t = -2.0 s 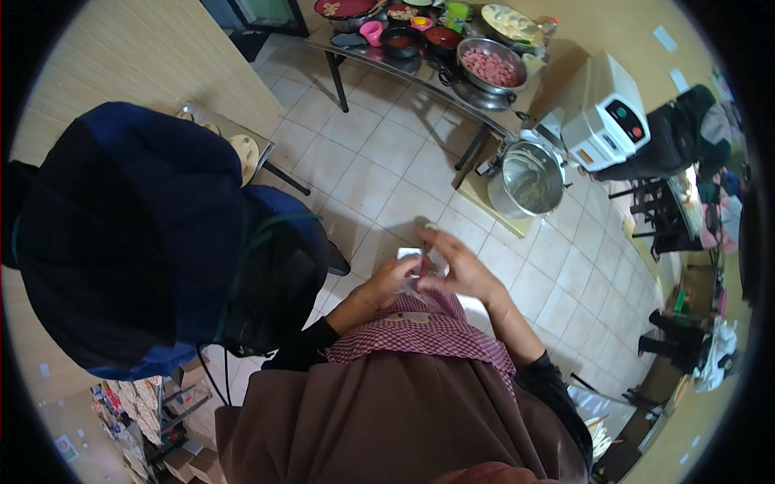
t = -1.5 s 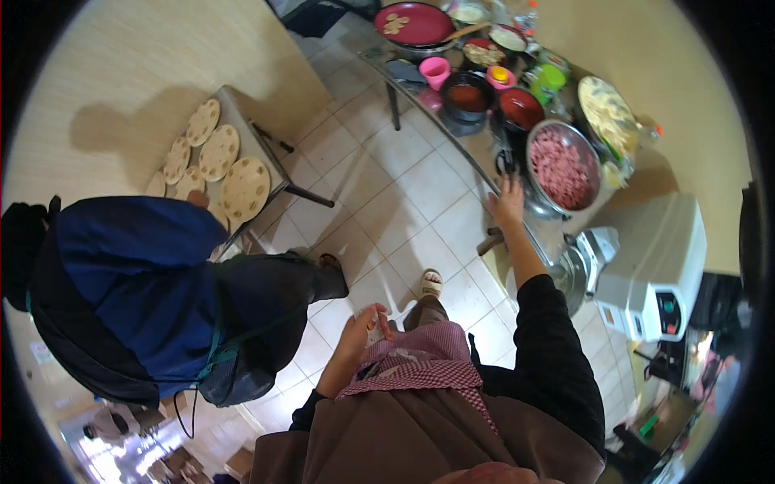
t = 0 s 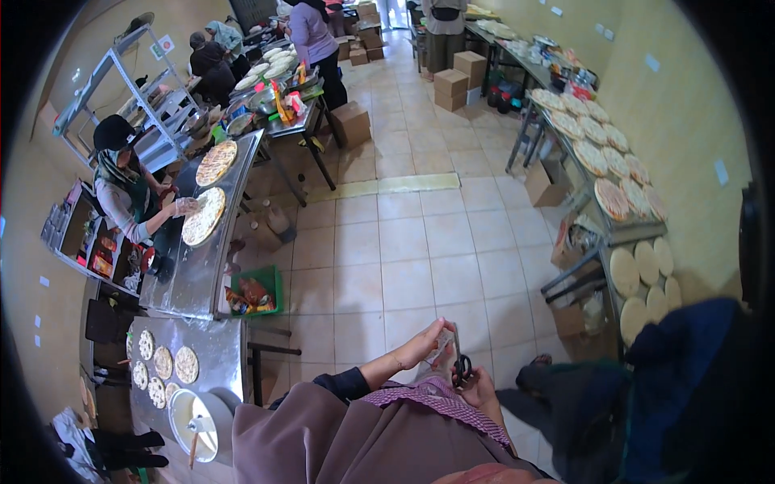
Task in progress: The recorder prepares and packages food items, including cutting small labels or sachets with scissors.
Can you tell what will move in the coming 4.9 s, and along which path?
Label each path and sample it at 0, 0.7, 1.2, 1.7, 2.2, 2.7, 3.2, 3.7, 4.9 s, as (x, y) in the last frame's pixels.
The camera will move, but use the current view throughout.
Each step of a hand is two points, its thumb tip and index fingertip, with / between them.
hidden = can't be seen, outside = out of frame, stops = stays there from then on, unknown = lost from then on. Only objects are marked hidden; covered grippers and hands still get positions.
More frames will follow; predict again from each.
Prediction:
black-handled scissors: (460, 361) (451, 140) (466, 80) (448, 47) (435, 29) (424, 19) (399, 10) (392, 9) (392, 22)
small white printed label: (441, 348) (415, 155) (450, 83) (437, 57) (425, 33) (415, 26) (391, 16) (384, 12) (384, 24)
left hand: (442, 317)/(456, 333) (405, 137)/(419, 147) (439, 74)/(450, 80) (425, 55)/(435, 53) (415, 29)/(424, 31) (405, 24)/(413, 24) (382, 15)/(389, 14) (374, 9)/(381, 11) (382, 23)/(385, 24)
right hand: (473, 367)/(467, 373) (453, 159)/(449, 154) (460, 89)/(465, 92) (442, 57)/(447, 55) (430, 36)/(435, 37) (421, 26)/(424, 25) (396, 16)/(399, 16) (389, 15)/(393, 14) (390, 25)/(393, 27)

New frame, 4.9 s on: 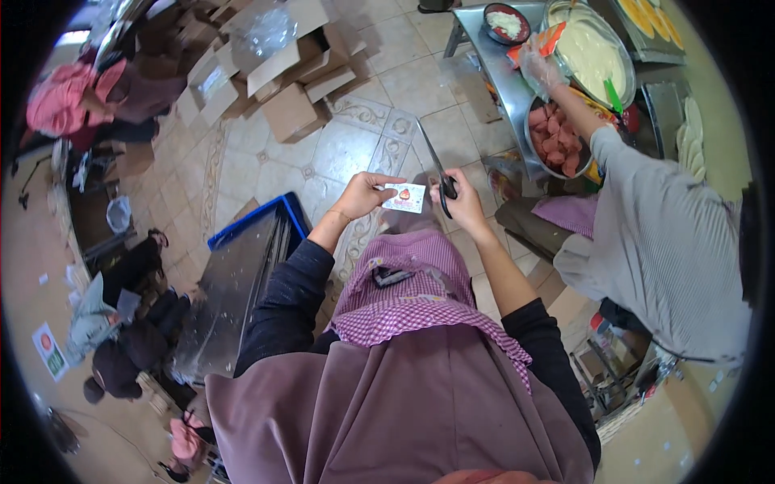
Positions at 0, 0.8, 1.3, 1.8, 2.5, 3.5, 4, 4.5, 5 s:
black-handled scissors: (441, 173) (505, 154) (467, 143) (447, 163) (484, 127) (483, 111) (484, 125) (459, 122) (455, 120)
small white printed label: (404, 196) (401, 121) (380, 106) (389, 79) (397, 62) (418, 36) (458, 96) (462, 88) (455, 83)
open cardboard box of wrappers: (484, 87) (489, 100) (465, 87) (461, 96) stops
clear plastic bag: hidden hidden hidden (468, 97) (468, 97) (471, 113) (476, 103) stops
left hand: (394, 193)/(403, 182) (382, 116)/(386, 110) (371, 103)/(375, 97) (382, 76)/(382, 70) (393, 60)/(392, 53) (411, 37)/(413, 27) (452, 92)/(460, 89) (455, 83)/(462, 79) (449, 81)/(456, 78)
right hand: (433, 191)/(442, 177) (488, 142)/(489, 147) (458, 131)/(462, 140) (434, 159)/(446, 161) (483, 132)/(485, 136) (479, 117)/(482, 123) (472, 125)/(478, 125) (452, 124)/(455, 121) (449, 120)/(451, 114)

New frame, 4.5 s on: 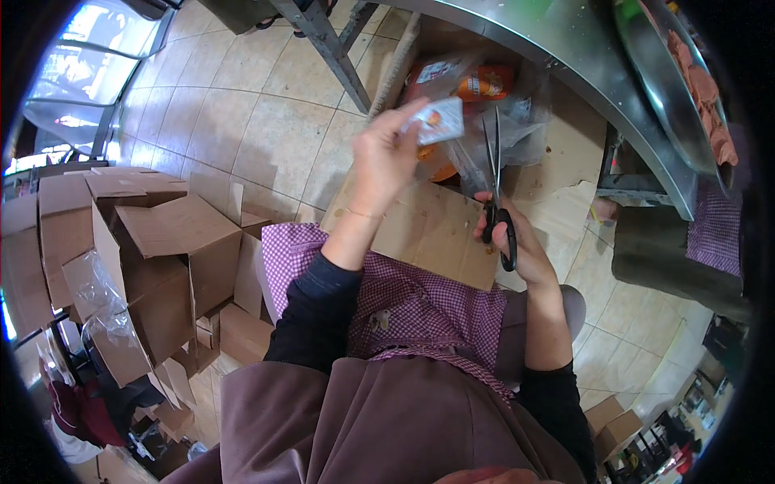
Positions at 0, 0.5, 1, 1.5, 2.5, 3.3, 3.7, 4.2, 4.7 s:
black-handled scissors: (496, 200) (477, 195) (469, 167) (474, 154) (524, 155) (476, 161) (458, 178) (455, 174) (456, 171)
small white printed label: (436, 121) (407, 122) (370, 110) (348, 122) (381, 135) (382, 108) (414, 104) (424, 114) (425, 121)
left hand: (413, 125)/(417, 103) (395, 128)/(399, 111) (359, 126)/(369, 104) (331, 127)/(335, 107) (365, 140)/(373, 120) (368, 108)/(372, 92) (397, 105)/(400, 84) (407, 115)/(412, 94) (410, 120)/(415, 100)
right hand: (496, 229)/(479, 196) (470, 210)/(456, 183) (470, 182)/(449, 156) (469, 175)/(452, 147) (538, 164)/(496, 133) (490, 162)/(456, 165) (462, 186)/(435, 183) (454, 186)/(435, 176) (451, 189)/(435, 176)

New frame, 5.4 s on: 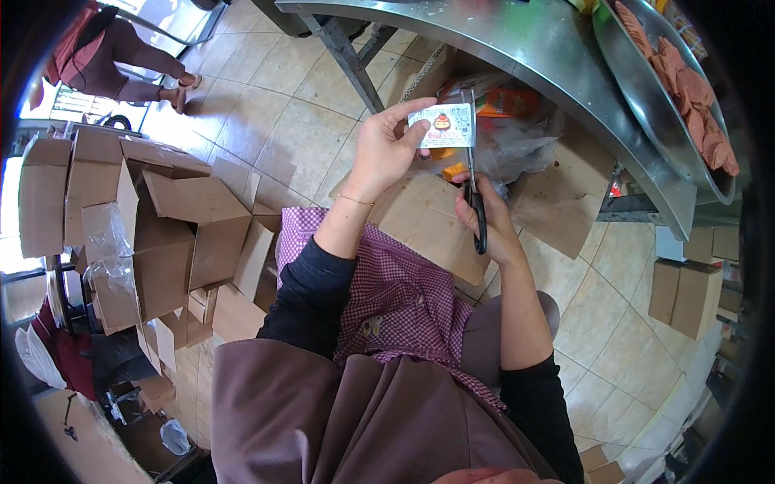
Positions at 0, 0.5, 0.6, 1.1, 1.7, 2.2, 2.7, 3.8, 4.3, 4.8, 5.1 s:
black-handled scissors: (473, 179) (504, 165) (504, 165) (469, 184) (471, 184) (474, 185) (473, 184) (471, 182) (474, 180) (481, 179) (503, 172)
small white printed label: (441, 126) (454, 161) (453, 161) (415, 119) (446, 126) (447, 132) (448, 132) (448, 140) (449, 140) (457, 149) (456, 160)
left hand: (429, 126)/(433, 106) (442, 157)/(451, 138) (441, 158)/(451, 140) (406, 121)/(406, 95) (433, 126)/(438, 106) (437, 130)/(443, 110) (435, 131)/(442, 111) (431, 136)/(441, 115) (436, 138)/(443, 117) (446, 151)/(454, 128) (445, 155)/(454, 136)
right hand: (450, 204)/(458, 182) (460, 184)/(484, 163) (460, 183)/(484, 163) (460, 188)/(453, 188) (461, 192)/(455, 189) (461, 195)/(458, 190) (459, 197)/(458, 194) (455, 193)/(456, 192) (456, 194)/(459, 191) (463, 186)/(463, 185) (480, 174)/(482, 177)

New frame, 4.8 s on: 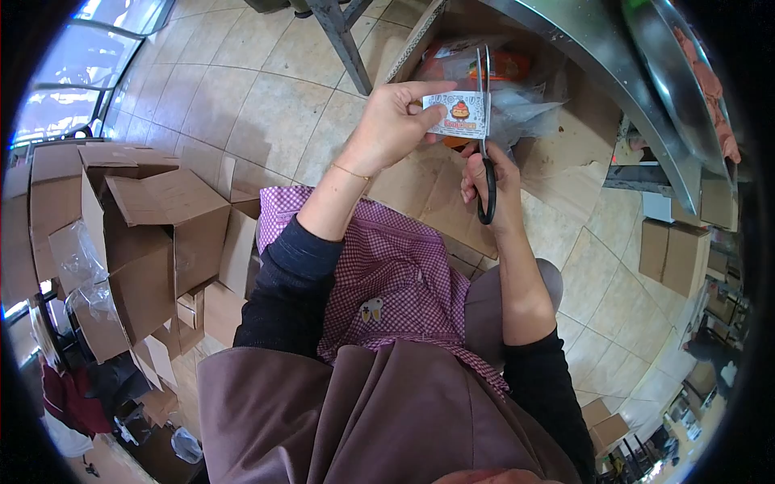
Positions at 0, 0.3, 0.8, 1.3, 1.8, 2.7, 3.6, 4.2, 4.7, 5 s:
black-handled scissors: (484, 145) (507, 137) (497, 130) (529, 130) (524, 130) (513, 133) (481, 152) (479, 150) stops
small white printed label: (458, 114) (455, 125) (451, 159) (475, 126) (472, 127) (457, 97) (456, 89) stops
left hand: (445, 115)/(452, 91) (443, 119)/(451, 99) (444, 150)/(462, 131) (462, 135)/(460, 92) (462, 126)/(466, 96) (450, 100)/(452, 72) (446, 91)/(450, 59) (443, 90)/(447, 59) (441, 89)/(442, 57) (441, 88)/(441, 56)
right hand: (468, 153)/(462, 151) (484, 140)/(483, 143) (473, 155)/(486, 134) (493, 139)/(510, 125) (492, 138)/(510, 127) (484, 144)/(494, 131) (469, 175)/(465, 153) (468, 173)/(462, 154) (466, 167)/(458, 160) (459, 165)/(458, 161)

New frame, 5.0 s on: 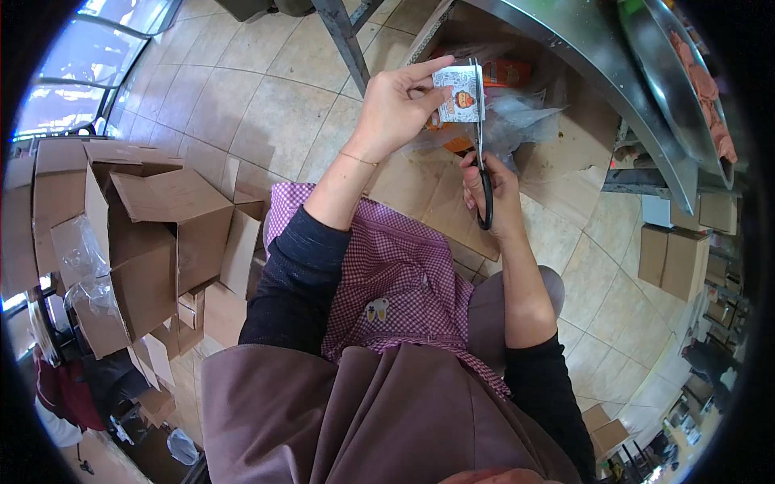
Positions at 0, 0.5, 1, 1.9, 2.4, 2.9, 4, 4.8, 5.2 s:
black-handled scissors: (480, 151) (484, 148) (481, 143) (529, 138) (522, 133) (520, 135) (484, 168) stops
small white printed label: (458, 94) (465, 112) (462, 110) (463, 145) (471, 150) (464, 144) (449, 115) stops
left hand: (447, 93)/(448, 62) (454, 111)/(458, 80) (452, 109)/(454, 78) (455, 138)/(472, 105) (471, 145)/(478, 106) (459, 137)/(464, 116) (438, 108)/(444, 92) (445, 110)/(452, 96) (444, 110)/(451, 99)
right hand: (464, 168)/(462, 165) (466, 166)/(467, 157) (460, 164)/(466, 159) (491, 146)/(506, 135) (488, 147)/(507, 133) (486, 144)/(505, 134) (480, 190)/(467, 175) (472, 187)/(470, 171) (466, 191)/(468, 175)

